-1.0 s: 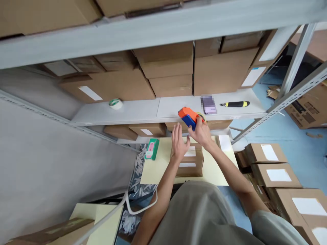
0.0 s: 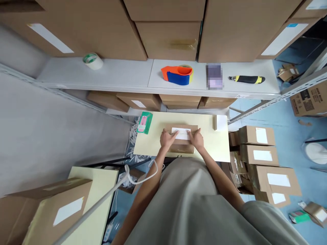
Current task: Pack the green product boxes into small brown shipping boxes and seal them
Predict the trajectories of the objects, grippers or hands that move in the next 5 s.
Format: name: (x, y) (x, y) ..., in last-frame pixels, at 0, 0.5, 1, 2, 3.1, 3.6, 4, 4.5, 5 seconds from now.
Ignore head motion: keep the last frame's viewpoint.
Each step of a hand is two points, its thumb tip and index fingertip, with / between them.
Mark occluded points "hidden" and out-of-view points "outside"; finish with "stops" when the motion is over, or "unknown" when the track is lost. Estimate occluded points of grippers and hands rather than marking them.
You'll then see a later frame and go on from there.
small brown shipping box: (181, 138) (181, 137) (179, 138) (178, 140) (132, 173) (79, 225) (79, 221) stops
left hand: (177, 131)/(167, 129) (166, 133)/(165, 131) (164, 146)/(166, 142) (165, 146)/(164, 142) (111, 190)/(105, 181) outside outside outside outside
right hand: (188, 130)/(198, 127) (197, 133)/(197, 133) (195, 149)/(194, 147) (195, 140)/(193, 140) (137, 164)/(141, 163) (70, 214)/(79, 210) (55, 220)/(63, 214) outside/(23, 244) outside/(24, 241)

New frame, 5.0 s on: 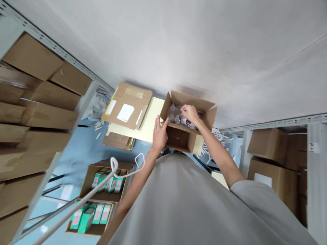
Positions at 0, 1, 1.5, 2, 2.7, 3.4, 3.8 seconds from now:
small brown shipping box: (180, 139) (180, 139) (180, 139) (177, 138) (175, 137) (201, 171) (227, 210)
clear bubble wrap piece: (184, 120) (194, 135) (180, 139) (176, 135) (174, 137) (201, 172) (231, 215)
left hand: (164, 133)/(168, 118) (180, 135)/(181, 131) (172, 138)/(176, 138) (162, 136)/(168, 134) (158, 134)/(158, 127) (191, 157)/(194, 153) (225, 192)/(228, 190)
right hand: (182, 109)/(181, 111) (208, 138)/(209, 142) (188, 138)/(188, 141) (189, 139)/(192, 143) (193, 146)/(195, 146) (213, 193)/(211, 191) (232, 238)/(229, 235)

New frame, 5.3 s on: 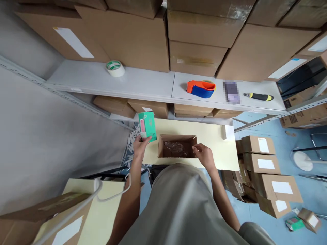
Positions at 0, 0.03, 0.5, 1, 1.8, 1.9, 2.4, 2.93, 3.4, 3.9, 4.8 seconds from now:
small brown shipping box: (177, 146) (177, 146) (179, 150) (179, 150) (180, 149) (181, 150) (149, 170) outside outside outside outside
green product box: (147, 127) (146, 126) (175, 143) (177, 147) (176, 152) (176, 152) (151, 171) (89, 240) outside outside outside
left hand: (151, 135)/(148, 134) (151, 136)/(147, 134) (164, 152)/(164, 138) (164, 153)/(170, 140) (163, 149)/(160, 146) (161, 150)/(161, 150) (128, 184)/(130, 186) outside outside outside (48, 235)/(50, 228)
right hand: (193, 147)/(192, 148) (192, 146)/(191, 147) (191, 147)/(191, 134) (189, 153)/(187, 138) (200, 148)/(202, 148) (199, 148)/(200, 151) (170, 156)/(171, 158) (91, 214)/(98, 212) (68, 240)/(78, 235) outside/(61, 241) (69, 237)/(76, 235)

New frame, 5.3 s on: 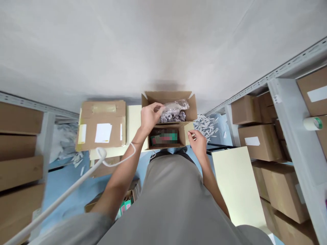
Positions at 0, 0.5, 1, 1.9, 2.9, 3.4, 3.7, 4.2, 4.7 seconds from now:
small brown shipping box: (166, 136) (166, 136) (166, 136) (166, 136) (166, 136) (166, 136) (165, 137) (164, 137) (199, 154)
green product box: (165, 137) (165, 137) (165, 137) (165, 137) (165, 137) (165, 137) (165, 137) (165, 140) (202, 158)
clear bubble wrap piece: (173, 109) (147, 125) (154, 130) (159, 136) (163, 137) (165, 137) (167, 137) (165, 139) (207, 158)
left hand: (164, 107)/(164, 108) (141, 121)/(142, 122) (149, 131)/(143, 125) (155, 143)/(150, 126) (155, 140)/(156, 132) (158, 138)/(158, 131) (158, 142)/(160, 136) (145, 139)/(139, 136) (185, 146)/(183, 147)
right hand: (189, 133)/(188, 134) (162, 138)/(169, 126) (180, 138)/(180, 136) (180, 140)/(176, 143) (178, 133)/(174, 133) (177, 135)/(175, 134) (183, 135)/(187, 133) (184, 140)/(184, 143) (215, 171)/(211, 176)

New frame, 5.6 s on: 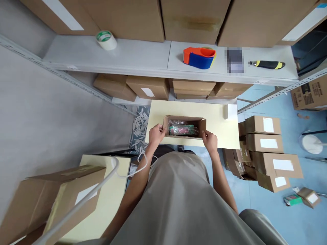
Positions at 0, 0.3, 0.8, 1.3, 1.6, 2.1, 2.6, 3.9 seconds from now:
orange and blue tape dispenser: (199, 57) (199, 57) (199, 57) (199, 57) (199, 57) (199, 57) (199, 57) (183, 123)
green product box: (182, 130) (184, 124) (184, 124) hidden hidden hidden hidden hidden
left hand: (165, 128)/(164, 129) (167, 130)/(165, 126) (173, 129)/(167, 114) (171, 128)/(174, 123) (171, 124)/(174, 124) (171, 122)/(172, 122) (179, 88)/(182, 86) (173, 115)/(176, 118)
right hand: (203, 131)/(202, 137) (202, 132)/(200, 132) (193, 132)/(194, 125) (198, 128)/(197, 123) (197, 128)/(196, 123) (194, 128)/(193, 124) (193, 82)/(194, 72) (182, 128)/(183, 127)

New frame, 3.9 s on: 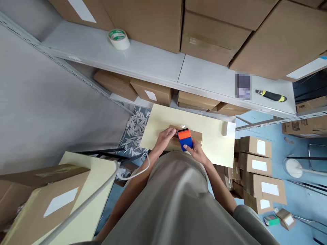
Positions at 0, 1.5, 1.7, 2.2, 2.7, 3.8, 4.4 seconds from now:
orange and blue tape dispenser: (185, 139) (188, 138) (189, 137) (188, 138) (189, 139) (216, 143) (214, 142)
left hand: (178, 131)/(178, 133) (166, 129)/(165, 132) (166, 129)/(166, 133) (166, 130)/(163, 127) (177, 130)/(179, 125) (180, 131)/(180, 126) (179, 135)/(170, 131)
right hand: (184, 144)/(184, 142) (185, 138)/(195, 141) (184, 138)/(193, 140) (184, 139)/(193, 141) (184, 140)/(192, 141) (207, 144)/(210, 143) (199, 138)/(202, 139)

